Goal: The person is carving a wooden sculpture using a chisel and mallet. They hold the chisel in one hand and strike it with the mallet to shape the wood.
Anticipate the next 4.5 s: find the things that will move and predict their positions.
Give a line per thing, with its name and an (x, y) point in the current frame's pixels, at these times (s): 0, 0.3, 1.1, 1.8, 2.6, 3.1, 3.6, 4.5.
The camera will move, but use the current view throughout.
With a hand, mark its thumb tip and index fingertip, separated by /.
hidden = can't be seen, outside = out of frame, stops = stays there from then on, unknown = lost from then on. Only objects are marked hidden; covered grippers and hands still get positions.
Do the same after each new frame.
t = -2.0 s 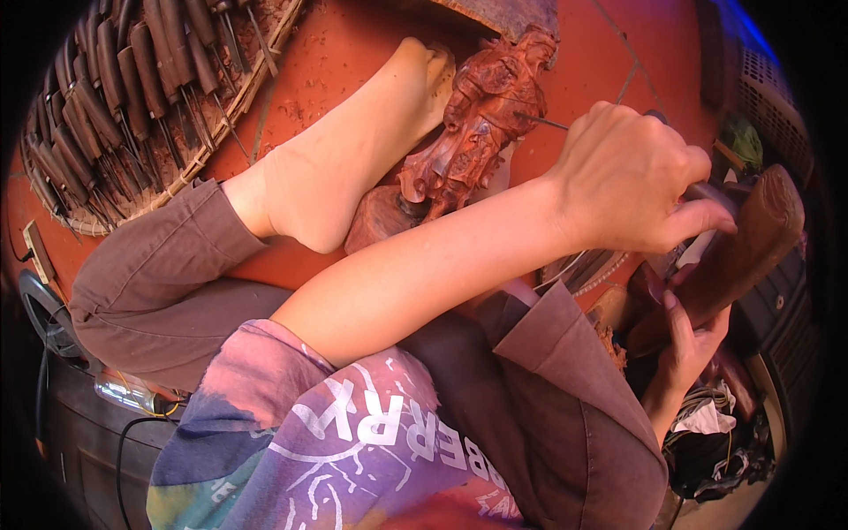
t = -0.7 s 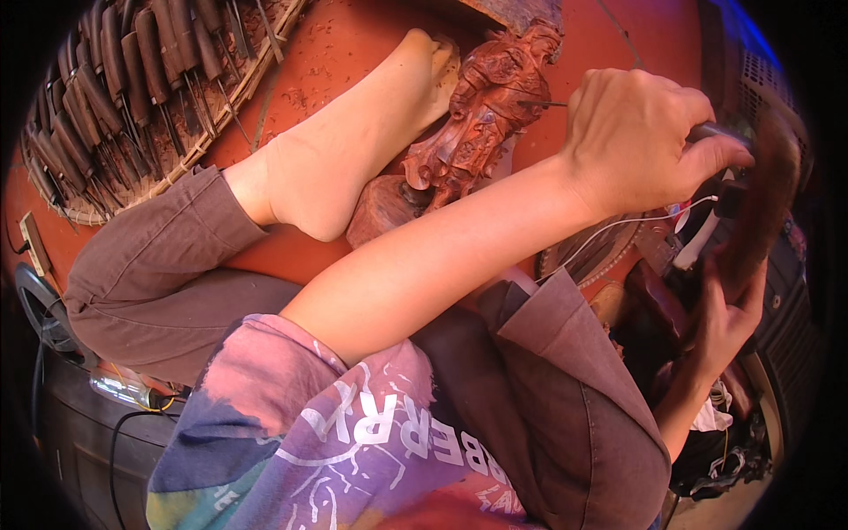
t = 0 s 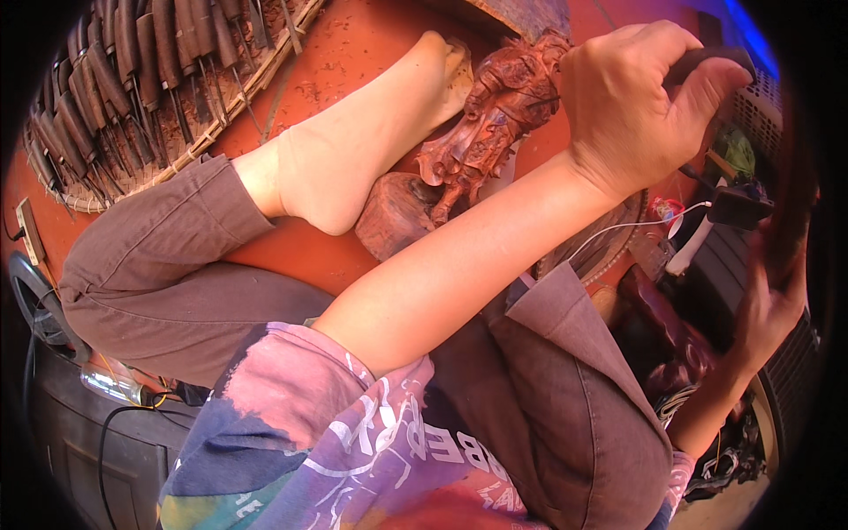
dark-handled carving chisel: (682, 66) (683, 72) (699, 176) (701, 183) (698, 178) (694, 179) (683, 118) (663, 281)
wooden bar mallet: (788, 212) (782, 185) (764, 242) (762, 244) (761, 241) (756, 234) (781, 218) (758, 236)
left hand: (756, 103)/(695, 71) (756, 107)/(692, 76) (724, 212)/(688, 174) (726, 216)/(692, 176) (720, 212)/(691, 175) (718, 210)/(691, 176) (757, 149)/(700, 113) (655, 297)/(629, 253)
right hand: (760, 241)/(786, 212) (759, 236)/(788, 206) (722, 275)/(741, 249) (719, 275)/(738, 250) (716, 275)/(737, 249) (716, 268)/(740, 246) (743, 248)/(771, 225) (711, 285)/(731, 251)

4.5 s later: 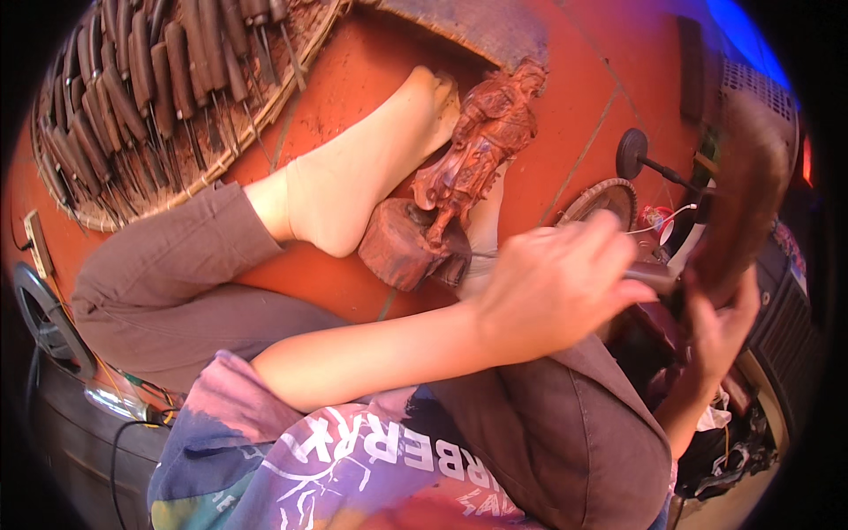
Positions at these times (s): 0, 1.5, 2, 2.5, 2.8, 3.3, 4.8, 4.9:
dark-handled carving chisel: (639, 274) (427, 33) (450, 42) (461, 48) (480, 52) (442, 45) (302, 86) (353, 84)
wooden bar mallet: (733, 219) (518, 298) (494, 244) (494, 238) (494, 237) (495, 236) (535, 242) (630, 215)
left hand: (632, 290)/(603, 253) (478, 100)/(471, 85) (483, 105)/(477, 89) (488, 104)/(480, 91) (495, 107)/(489, 92) (482, 104)/(468, 86) (452, 117)/(408, 102) (444, 125)/(416, 130)
right hand: (691, 272)/(708, 238) (563, 307)/(554, 265) (518, 260)/(511, 226) (531, 258)/(516, 225) (532, 257)/(517, 223) (532, 256)/(515, 220) (576, 279)/(578, 228) (609, 279)/(629, 228)

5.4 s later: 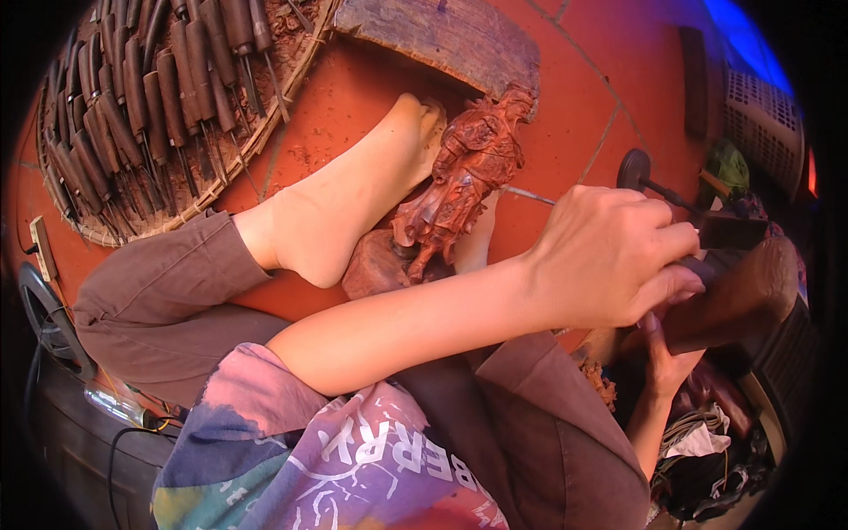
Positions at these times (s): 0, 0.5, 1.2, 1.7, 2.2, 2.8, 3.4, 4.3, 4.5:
dark-handled carving chisel: (686, 262) (658, 247) (660, 229) (655, 232) (656, 233) (662, 182) (644, 112) (700, 231) (686, 222)
wooden bar mallet: (722, 307) (707, 318) (707, 312) (702, 310) (701, 303) (718, 266) (752, 192) (768, 249) (759, 255)
left hand: (666, 272)/(677, 253) (658, 266)/(654, 239) (678, 259)/(652, 225) (684, 279)/(666, 226) (680, 273)/(660, 228) (702, 222)/(666, 181) (711, 146)/(652, 100) (719, 269)/(686, 229) (711, 255)/(678, 216)
right hand: (645, 320)/(671, 295) (630, 332)/(658, 304) (629, 331)/(655, 307) (633, 316)/(663, 293) (630, 310)/(654, 286) (662, 297)/(679, 271) (725, 248)/(750, 205) (726, 271)/(754, 230) (715, 272)/(737, 244)

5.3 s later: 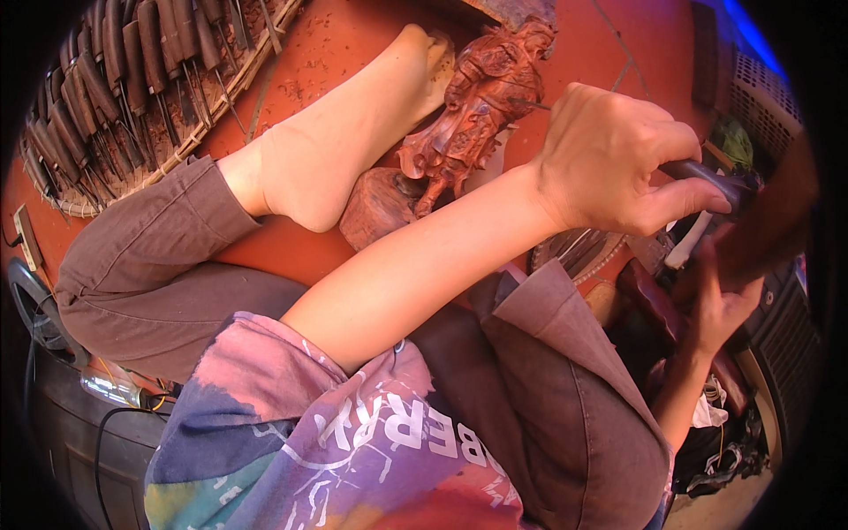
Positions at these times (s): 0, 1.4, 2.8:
dark-handled carving chisel: (678, 168) (662, 112) (474, 3)
wooden bar mallet: (755, 236) (667, 196) (482, 225)
left hand: (699, 203)/(673, 168) (664, 208)/(653, 144) (503, 52)/(483, 47)
right hand: (708, 242)/(728, 225) (622, 250)/(649, 211) (532, 242)/(526, 213)

